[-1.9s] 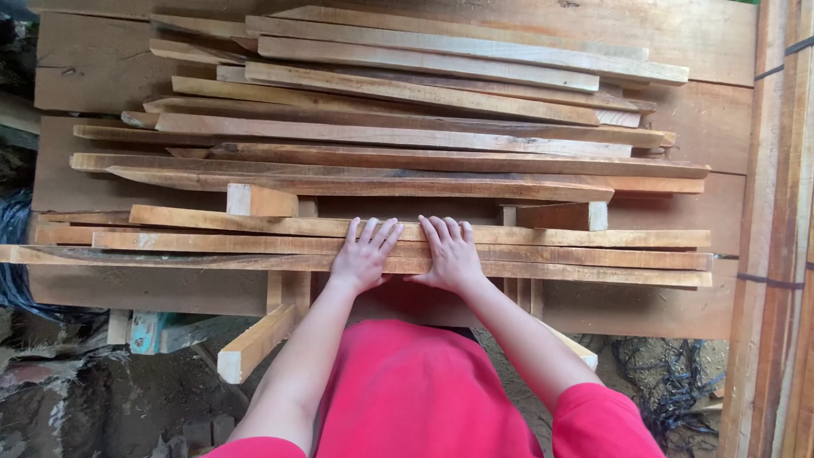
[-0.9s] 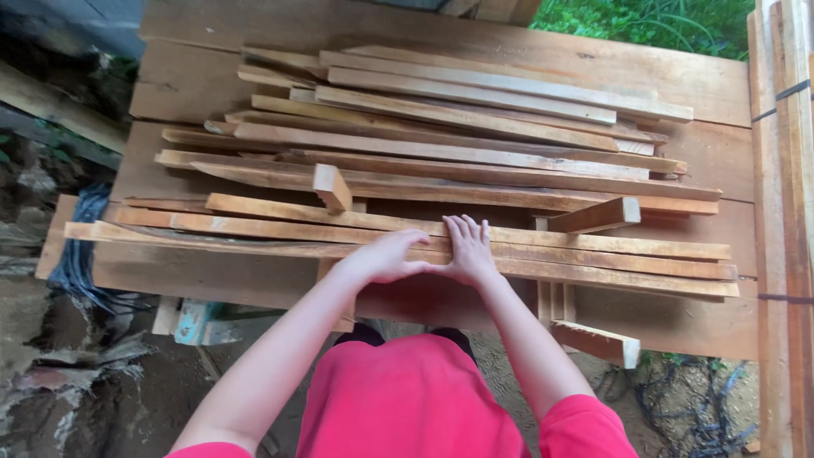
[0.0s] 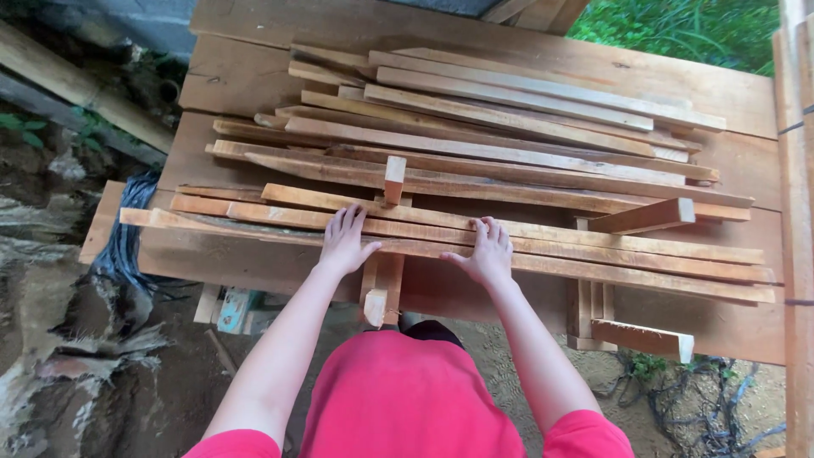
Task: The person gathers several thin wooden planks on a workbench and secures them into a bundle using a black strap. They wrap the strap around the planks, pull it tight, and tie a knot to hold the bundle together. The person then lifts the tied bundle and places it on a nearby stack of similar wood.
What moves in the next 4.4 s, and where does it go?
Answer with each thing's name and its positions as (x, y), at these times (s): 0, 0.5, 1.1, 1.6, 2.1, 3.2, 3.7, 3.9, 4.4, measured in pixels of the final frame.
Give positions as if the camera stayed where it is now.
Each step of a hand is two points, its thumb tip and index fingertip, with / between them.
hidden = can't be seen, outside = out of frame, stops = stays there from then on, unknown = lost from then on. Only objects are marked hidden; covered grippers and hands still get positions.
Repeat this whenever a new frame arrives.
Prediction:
black plastic strap: hidden hidden hidden hidden hidden (188, 184) (307, 170) (322, 171) (344, 207)
left hand: (380, 244)/(365, 211) (380, 240)/(363, 205) (357, 251)/(352, 223) (191, 237)/(180, 210) (128, 231)/(118, 224) (223, 272)/(226, 264) (298, 251)/(301, 260) (311, 238)/(322, 247) (317, 205)/(329, 210)
right hand: (445, 258)/(473, 221) (443, 254)/(472, 218) (442, 251)/(464, 225) (191, 232)/(208, 202) (130, 256)/(142, 247) (200, 205)/(199, 207) (309, 178)/(306, 167) (327, 176)/(313, 162) (346, 209)/(347, 206)

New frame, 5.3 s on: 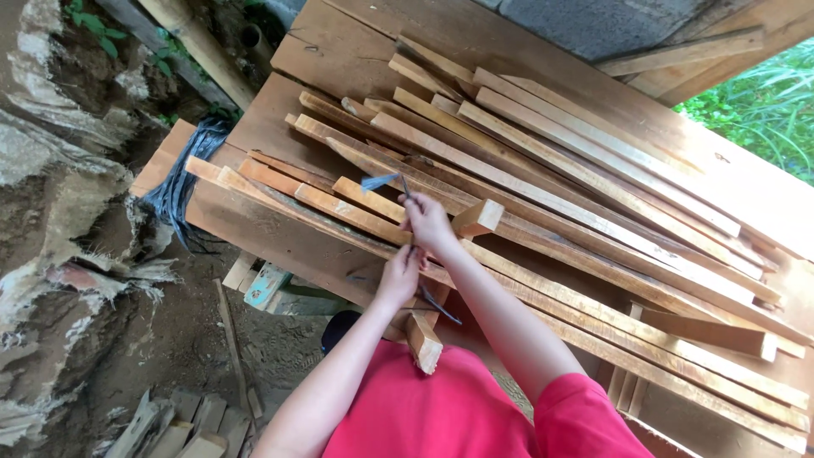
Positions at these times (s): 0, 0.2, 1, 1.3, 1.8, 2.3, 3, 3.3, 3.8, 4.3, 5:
black plastic strap: (412, 226) (415, 188) (411, 288) (405, 289) (402, 284) (405, 286) (451, 249) (447, 247) (426, 255) (421, 247) (425, 248)
left hand: (421, 251)/(428, 254) (384, 241)/(392, 244) (349, 237)/(372, 235) (355, 237)/(376, 234) (367, 247)/(385, 244) (351, 246)/(372, 236) (363, 252)/(357, 256) (374, 275)/(382, 278) (382, 300)/(391, 301) (364, 281)/(374, 264) (403, 275)/(408, 277)
right hand: (410, 204)/(402, 197) (413, 184)/(410, 180) (384, 174)/(403, 199) (380, 171)/(401, 195) (378, 174)/(398, 192) (388, 187)/(407, 208) (446, 267)/(461, 241) (447, 263)/(440, 254) (409, 297)/(405, 277) (403, 281)/(405, 281) (408, 276)/(406, 274)

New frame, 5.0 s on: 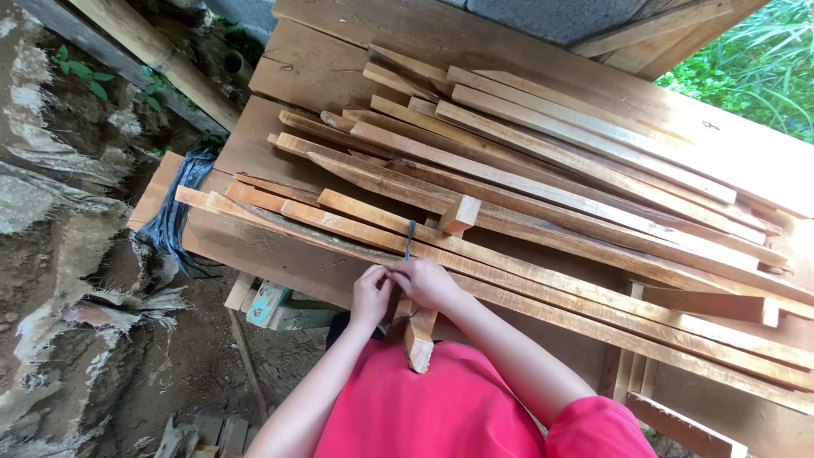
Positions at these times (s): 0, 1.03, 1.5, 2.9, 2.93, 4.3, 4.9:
black plastic strap: (408, 247) (382, 243) (385, 233) (372, 222) (372, 221) (397, 228) (397, 223)
left hand: (391, 277)/(396, 277) (389, 251)/(393, 254) (387, 241)/(395, 242) (385, 251)/(387, 248) (386, 253)/(386, 254) (394, 223)/(396, 224) (395, 224)/(398, 224)
right hand: (393, 276)/(392, 275) (392, 220)/(379, 229) (397, 223)/(394, 218) (397, 210)/(393, 208) (397, 208)/(393, 207) (405, 200)/(400, 211) (397, 213)/(398, 216)

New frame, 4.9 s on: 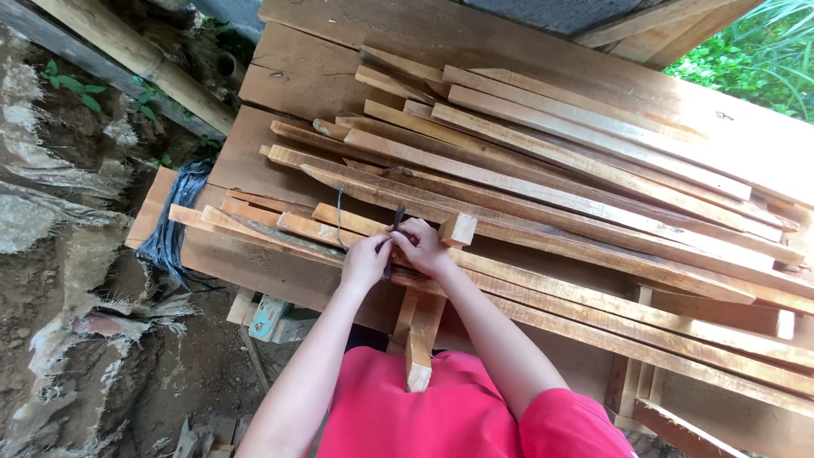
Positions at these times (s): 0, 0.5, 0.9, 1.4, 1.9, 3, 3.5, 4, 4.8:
left hand: (389, 243)/(393, 243) (399, 241)/(398, 239) (392, 237)/(396, 241) (392, 240)/(394, 245) (392, 238)/(391, 237) (397, 242)/(393, 256) (394, 260)/(401, 282) (384, 244)/(385, 246) (394, 254)/(393, 273)
right hand: (391, 232)/(392, 234) (402, 216)/(398, 225) (400, 234)/(392, 227) (403, 242)/(399, 245) (398, 244)/(396, 238) (406, 209)/(398, 221) (406, 204)/(398, 216) (411, 203)/(400, 214) (407, 205)/(406, 213)

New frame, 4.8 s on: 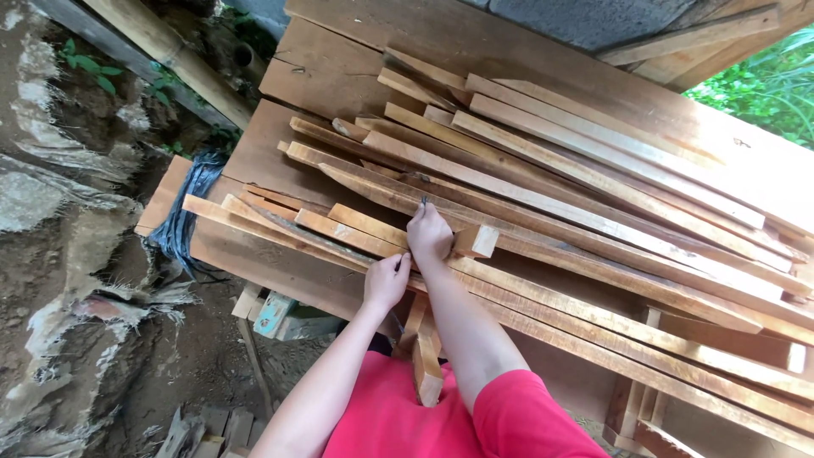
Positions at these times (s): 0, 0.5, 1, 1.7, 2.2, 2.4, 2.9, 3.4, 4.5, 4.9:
black plastic strap: (410, 251) (409, 252) (411, 251) (406, 254) (409, 253) (404, 256) (413, 237) (416, 229) (408, 259) (409, 258)
left hand: (408, 256)/(405, 275) (407, 255)/(402, 275) (406, 259)/(407, 275) (392, 222)/(399, 235) (400, 236)/(405, 251) (413, 230)/(417, 241) (408, 234)/(407, 243) (414, 244)/(413, 245) (410, 250)/(404, 247) (407, 246)/(400, 241)

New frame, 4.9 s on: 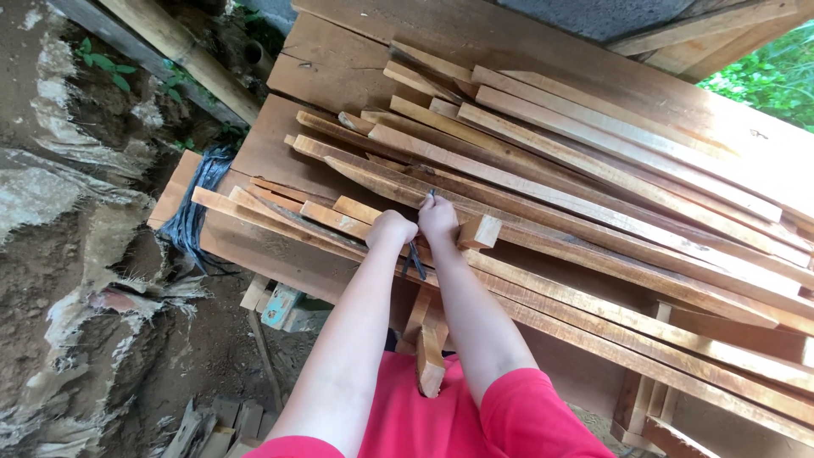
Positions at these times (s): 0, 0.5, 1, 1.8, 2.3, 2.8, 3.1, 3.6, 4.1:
right hand: (430, 199)/(420, 209) (418, 229)/(416, 234) (418, 225)/(420, 227) (416, 226)/(414, 231) (425, 213)/(417, 222) (419, 227)/(414, 228) (422, 216)/(421, 216) (423, 206)/(417, 210) (423, 223)/(420, 226)

